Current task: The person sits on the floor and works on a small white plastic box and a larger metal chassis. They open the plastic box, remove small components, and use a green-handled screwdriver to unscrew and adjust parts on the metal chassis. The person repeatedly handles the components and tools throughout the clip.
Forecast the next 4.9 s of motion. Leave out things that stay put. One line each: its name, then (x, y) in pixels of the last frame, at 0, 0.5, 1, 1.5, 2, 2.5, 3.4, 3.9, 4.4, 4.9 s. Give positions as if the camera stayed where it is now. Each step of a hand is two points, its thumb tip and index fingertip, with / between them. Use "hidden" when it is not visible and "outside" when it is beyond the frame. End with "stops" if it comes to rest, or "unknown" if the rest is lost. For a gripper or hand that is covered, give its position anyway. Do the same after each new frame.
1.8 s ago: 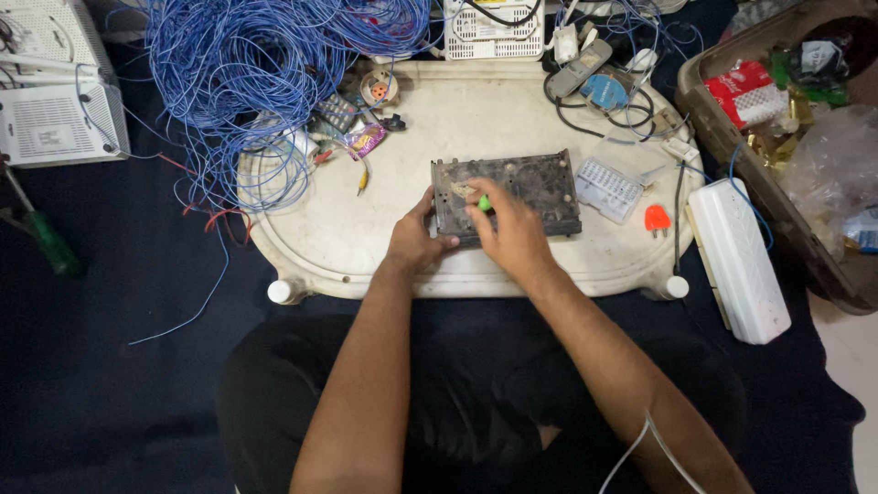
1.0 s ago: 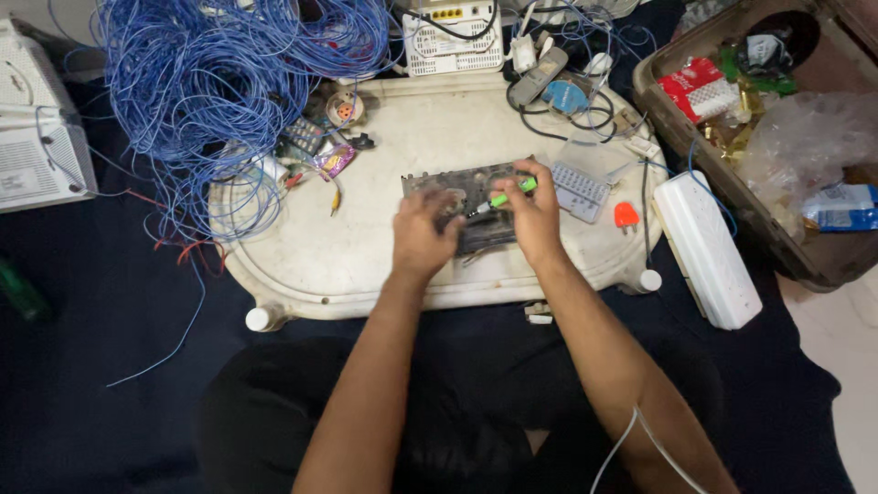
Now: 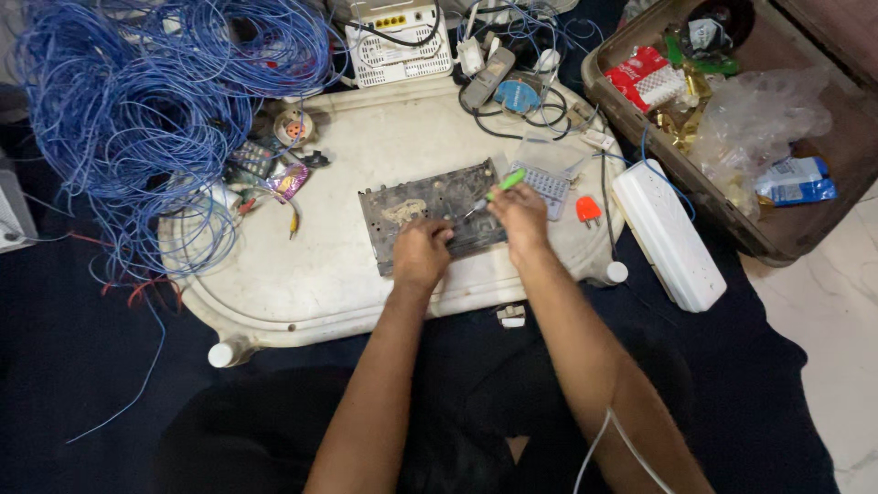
green-handled screwdriver: (497, 192) (470, 194) (489, 206) stops
left hand: (450, 232)/(450, 226) (447, 216)/(445, 208) (536, 193)/(534, 184) (551, 231)/(557, 215) (550, 234)/(560, 214) (551, 235)/(560, 213) (551, 236)/(559, 212) (550, 230)/(546, 203) stops
right hand: (494, 191)/(499, 183) (468, 208)/(485, 183) (545, 204)/(539, 196) (582, 197)/(587, 189) (580, 197)/(582, 193) (579, 198)/(581, 195) (579, 196)/(579, 188) (560, 194)/(560, 188) (569, 195)/(566, 188) (572, 195)/(572, 187)

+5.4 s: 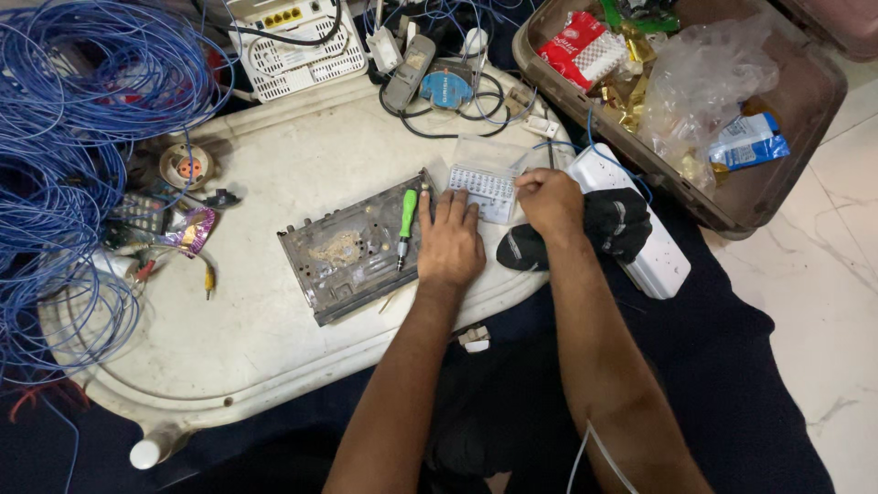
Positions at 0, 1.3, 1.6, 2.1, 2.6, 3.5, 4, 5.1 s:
green-handled screwdriver: (406, 225) (406, 225) (406, 225) (406, 225) (406, 225) (406, 225) (370, 229) (394, 197)
clear plastic screwdriver bit case: (481, 185) (487, 185) (455, 187) (323, 264) (309, 264) (310, 266) (296, 268) (302, 269)
left hand: (476, 231)/(472, 202) (483, 229)/(489, 203) (439, 227)/(440, 206) (308, 289)/(304, 259) (308, 288)/(301, 261) (265, 271)/(253, 253) (242, 268)/(236, 257) (254, 265)/(251, 257)
right hand: (521, 188)/(519, 181) (522, 163)/(529, 166) (490, 160)/(490, 154) (339, 241)/(346, 228) (335, 262)/(333, 254) (345, 245)/(340, 238) (358, 246)/(368, 230) (397, 204)/(403, 187)

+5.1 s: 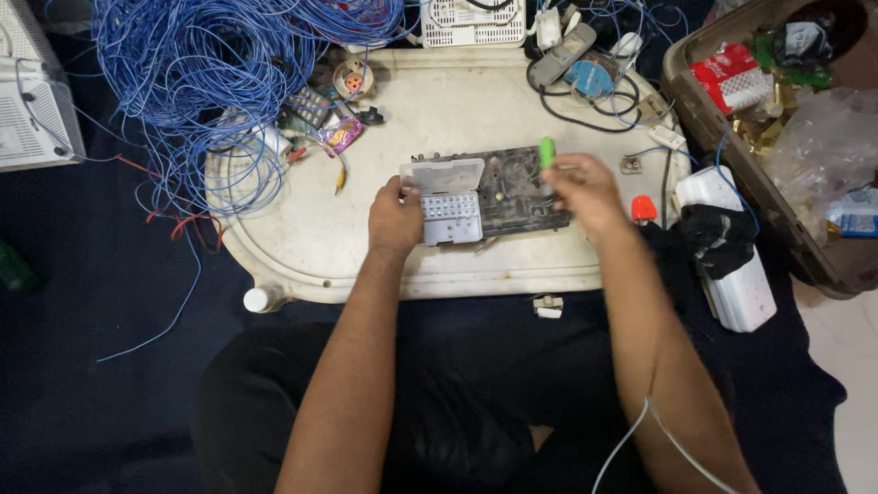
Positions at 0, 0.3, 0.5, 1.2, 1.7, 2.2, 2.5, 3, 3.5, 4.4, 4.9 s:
green-handled screwdriver: (549, 167) (503, 187) (495, 186) (524, 188) stops
left hand: (414, 189)/(411, 183) (404, 191)/(407, 177) (403, 201)/(411, 180) (407, 206)/(416, 184) (408, 203)/(416, 186) (408, 203)/(416, 184) (410, 202)/(413, 185) (409, 204)/(417, 186) (411, 205)/(419, 186) (418, 210)/(428, 193) (421, 208)/(429, 197)
right hand: (548, 175)/(556, 164) (500, 202)/(512, 192) (493, 199)/(503, 190) (467, 217)/(466, 205) (475, 211)/(470, 203) (479, 214)/(475, 203) (477, 210)/(477, 197) (470, 212)/(469, 200) (463, 217)/(460, 201) (448, 222)/(449, 213) (450, 222)/(450, 214)

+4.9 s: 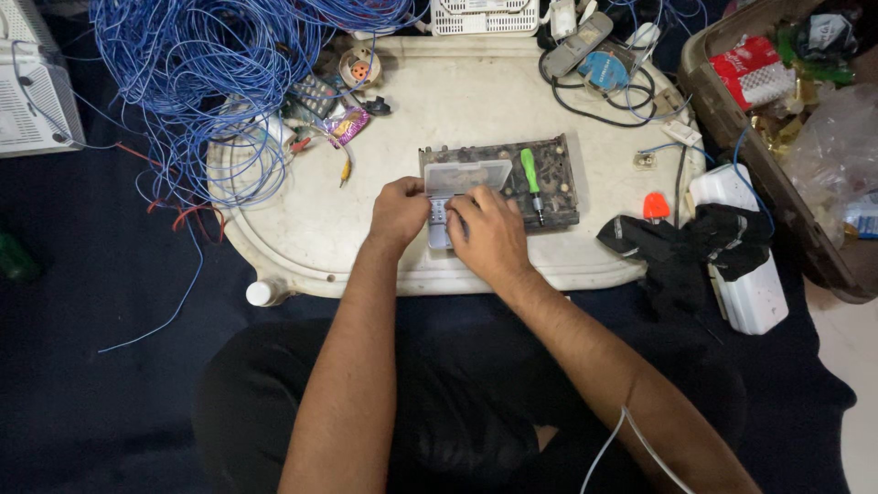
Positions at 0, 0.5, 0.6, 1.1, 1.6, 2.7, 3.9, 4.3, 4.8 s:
left hand: (422, 200)/(430, 189) (421, 197)/(427, 187) (421, 196)/(427, 187) (424, 203)/(431, 188) (425, 208)/(431, 186) (453, 201)/(431, 191) (427, 199)/(432, 179) (432, 198)/(435, 180) (434, 201)/(434, 176)
right hand: (452, 216)/(452, 208) (448, 218)/(451, 210) (452, 218)/(452, 209) (456, 219)/(454, 210) (467, 209)/(469, 200) (474, 210)/(472, 202) (462, 210)/(467, 205) (479, 207)/(478, 202) (474, 206)/(472, 198)

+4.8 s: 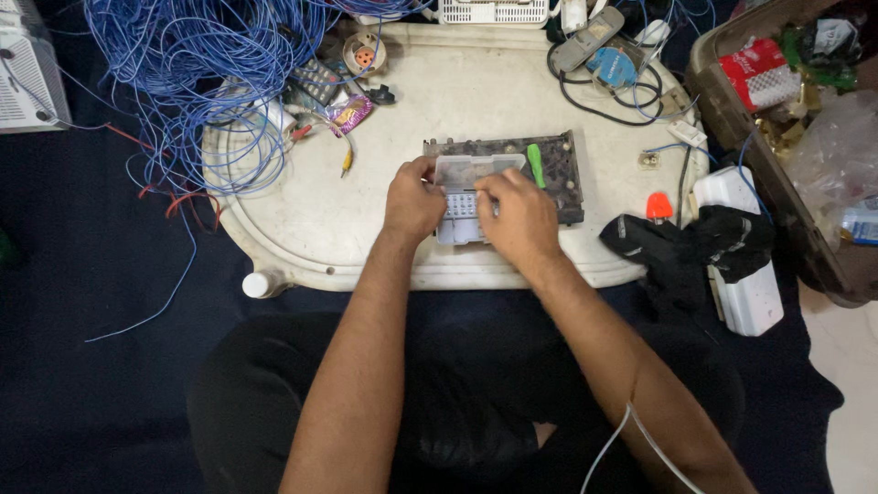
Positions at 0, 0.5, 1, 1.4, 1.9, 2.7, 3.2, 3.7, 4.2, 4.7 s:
green-handled screwdriver: (536, 170) (536, 170) (536, 170) (536, 170) (546, 165) (554, 156) (552, 154) (547, 159) (542, 168) (563, 155)
clear plastic screwdriver bit case: (468, 199) (470, 194) (475, 188) (499, 210) stops
left hand: (438, 190)/(438, 165) (439, 192)/(439, 165) (437, 187)/(439, 158) (448, 170)/(449, 165) (480, 193)/(479, 186) (484, 184)/(476, 204) (479, 191)/(480, 179) (472, 190)/(474, 174) (466, 189)/(470, 174) (481, 187)/(471, 148)
right hand: (481, 196)/(479, 188) (463, 197)/(468, 200) (470, 193)/(477, 191) (498, 183)/(494, 186) (533, 176)/(538, 174) (534, 158)/(535, 146) (528, 157)/(527, 144) (519, 160)/(525, 150) (513, 170)/(519, 158) (533, 152)/(533, 150)

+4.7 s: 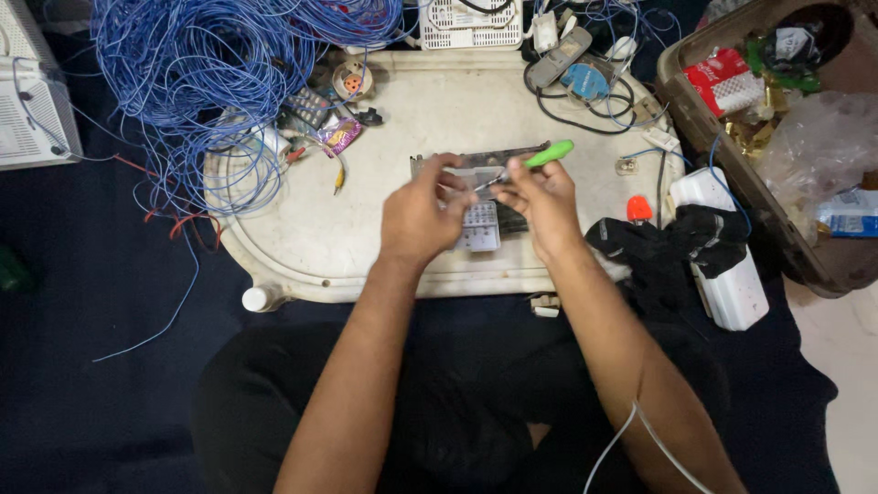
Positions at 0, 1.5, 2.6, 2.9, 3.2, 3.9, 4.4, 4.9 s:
green-handled screwdriver: (530, 163) (489, 189) (466, 199) (468, 197) (456, 186) (474, 190) stops
clear plastic screwdriver bit case: (476, 217) (355, 195) (362, 194) stops
left hand: (466, 199)/(455, 163) (411, 208)/(413, 180) (436, 217)/(445, 197) (464, 213)/(471, 177) (465, 196)/(458, 168) (449, 240)/(429, 180) stops
right hand: (515, 164)/(516, 162) (474, 197)/(480, 187) (453, 213)/(461, 199) (466, 214)/(470, 206) (464, 215)/(464, 175) (480, 178)/(489, 148) (489, 173)/(495, 151) (496, 176)/(501, 153)

